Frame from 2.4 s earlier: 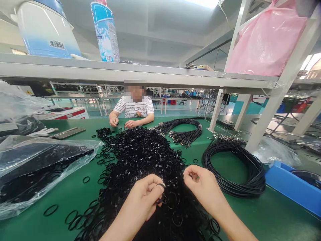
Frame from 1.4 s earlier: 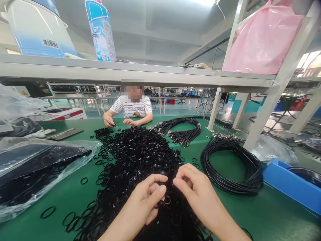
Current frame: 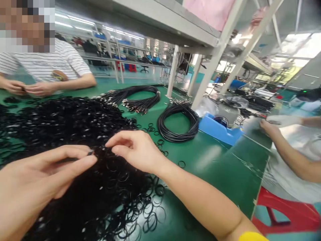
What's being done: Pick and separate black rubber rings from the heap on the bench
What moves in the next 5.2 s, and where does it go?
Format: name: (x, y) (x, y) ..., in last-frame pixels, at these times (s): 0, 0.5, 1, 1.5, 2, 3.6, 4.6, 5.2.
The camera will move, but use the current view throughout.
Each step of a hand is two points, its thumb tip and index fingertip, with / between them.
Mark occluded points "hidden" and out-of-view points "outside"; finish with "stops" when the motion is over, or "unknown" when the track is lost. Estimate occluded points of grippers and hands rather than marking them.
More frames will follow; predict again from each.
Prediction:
black rubber ring: (93, 161) (94, 164) (92, 165) (95, 167) (94, 168) hidden hidden hidden
right hand: (117, 150)/(107, 150) (119, 153)/(105, 161) (94, 169)/(92, 173) (101, 167)/(96, 171) (102, 168)/(96, 174) (116, 157)/(111, 159) (102, 166)/(94, 161) (106, 169)/(96, 165)

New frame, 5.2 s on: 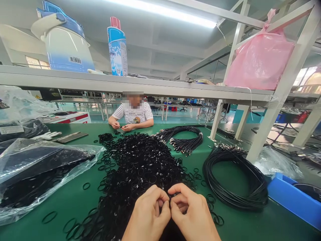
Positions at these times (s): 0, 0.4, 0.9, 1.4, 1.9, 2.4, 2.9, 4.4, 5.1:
black rubber ring: (170, 199) (169, 197) (168, 199) (185, 185) hidden hidden hidden hidden hidden
black rubber ring: hidden hidden hidden hidden (159, 203) (174, 195) (177, 194) (191, 172) hidden
left hand: (166, 202)/(168, 211) (166, 199)/(168, 207) (165, 205)/(166, 210) (159, 196)/(157, 200) (156, 181)/(162, 176) (165, 189)/(165, 183) (167, 187)/(166, 202) (159, 189)/(159, 196) (169, 190)/(172, 186)
right hand: (174, 205)/(167, 197) (174, 199)/(168, 193) (175, 203)/(167, 200) (189, 187)/(184, 187) (163, 209)/(159, 197) (172, 191)/(169, 190) (174, 191)/(171, 191) (191, 175)/(191, 182) (173, 197)/(173, 199)

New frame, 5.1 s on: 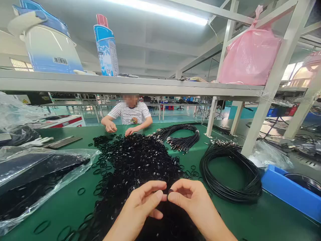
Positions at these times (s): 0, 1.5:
left hand: (164, 190)/(167, 185) (158, 188)/(156, 200)
right hand: (168, 196)/(169, 199) (176, 189)/(177, 185)

